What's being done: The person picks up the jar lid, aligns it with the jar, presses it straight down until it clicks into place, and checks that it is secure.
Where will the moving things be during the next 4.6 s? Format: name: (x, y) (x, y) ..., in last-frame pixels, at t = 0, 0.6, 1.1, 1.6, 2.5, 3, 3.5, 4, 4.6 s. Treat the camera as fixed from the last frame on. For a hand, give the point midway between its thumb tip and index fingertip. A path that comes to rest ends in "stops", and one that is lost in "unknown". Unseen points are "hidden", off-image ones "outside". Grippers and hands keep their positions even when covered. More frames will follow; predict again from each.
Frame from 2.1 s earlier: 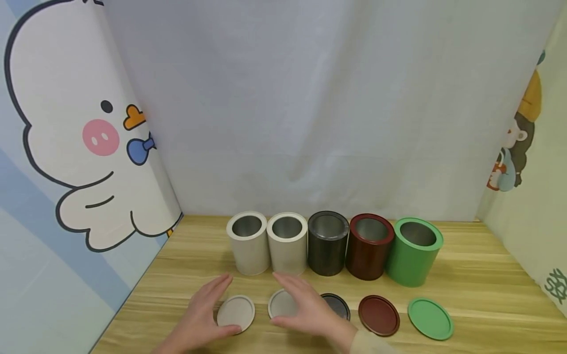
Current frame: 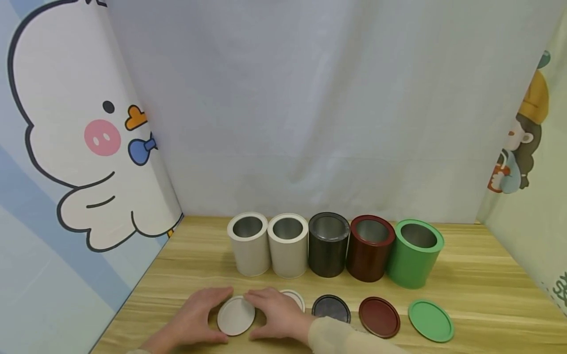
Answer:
white round jar lid: (237, 316) (237, 316) (237, 317) (238, 317) (241, 314) (243, 307) (248, 301) (254, 290) (257, 274)
left hand: (233, 304) (232, 306) (233, 308) (233, 308) (236, 306) (238, 299) (242, 293) (248, 284) (248, 270)
right hand: (245, 307) (244, 307) (245, 308) (245, 308) (248, 303) (251, 297) (255, 292) (261, 283) (264, 268)

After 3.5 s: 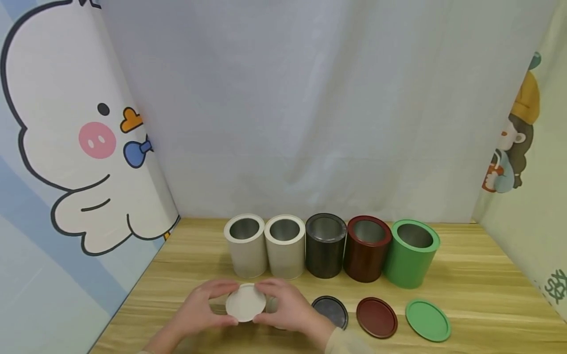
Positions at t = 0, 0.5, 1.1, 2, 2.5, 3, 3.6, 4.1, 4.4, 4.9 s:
white round jar lid: (245, 303) (252, 292) (254, 277) (253, 256) (251, 246) (250, 237) (247, 229) stops
left hand: (240, 295) (245, 286) (246, 271) (245, 253) (244, 243) (243, 235) (240, 227) (238, 223) stops
right hand: (253, 294) (258, 285) (262, 270) (260, 251) (260, 240) (258, 233) (256, 226) (253, 222) stops

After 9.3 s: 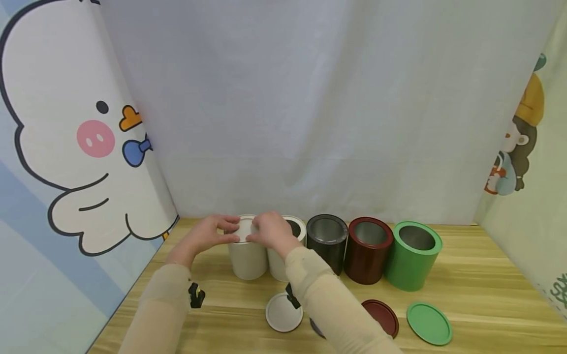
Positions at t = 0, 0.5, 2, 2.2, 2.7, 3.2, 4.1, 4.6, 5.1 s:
left hand: (239, 229) (240, 230) (237, 226) (237, 228) (245, 238) (250, 249) (266, 276) (273, 290) (276, 295)
right hand: (250, 233) (250, 232) (261, 227) (264, 230) (270, 238) (277, 250) (282, 272) (286, 285) (288, 295)

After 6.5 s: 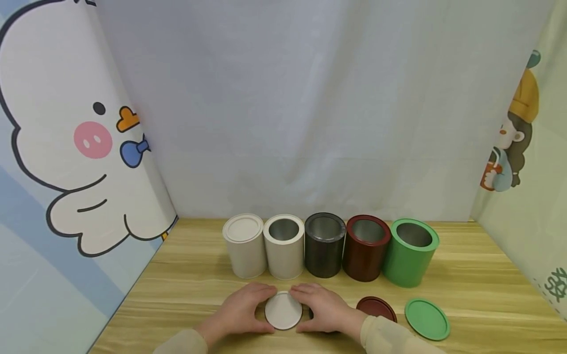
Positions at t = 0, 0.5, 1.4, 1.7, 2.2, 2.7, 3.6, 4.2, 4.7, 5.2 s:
white round jar lid: (283, 311) (283, 310) (283, 310) (283, 311) (284, 308) (285, 303) (287, 284) (289, 270) (288, 257) (287, 239)
left hand: (274, 301) (274, 302) (274, 302) (274, 302) (274, 300) (276, 295) (277, 277) (277, 265) (276, 254) (276, 237)
right hand: (288, 302) (287, 303) (286, 302) (286, 302) (287, 299) (289, 295) (292, 277) (291, 264) (292, 253) (291, 237)

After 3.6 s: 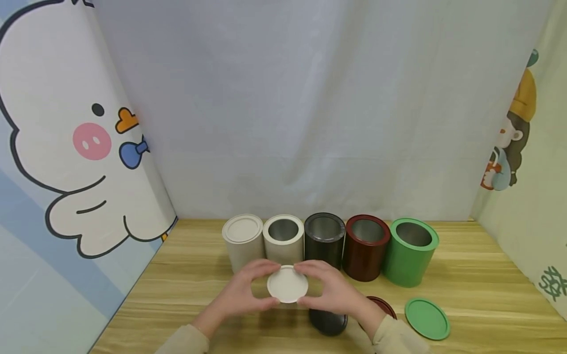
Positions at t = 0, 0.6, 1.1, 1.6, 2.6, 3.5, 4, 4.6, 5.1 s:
white round jar lid: (287, 284) (288, 271) (287, 257) (286, 239) (285, 226) stops
left hand: (277, 278) (277, 266) (276, 254) (275, 237) (276, 225) (274, 224) stops
right hand: (292, 277) (291, 264) (292, 253) (291, 237) (290, 224) stops

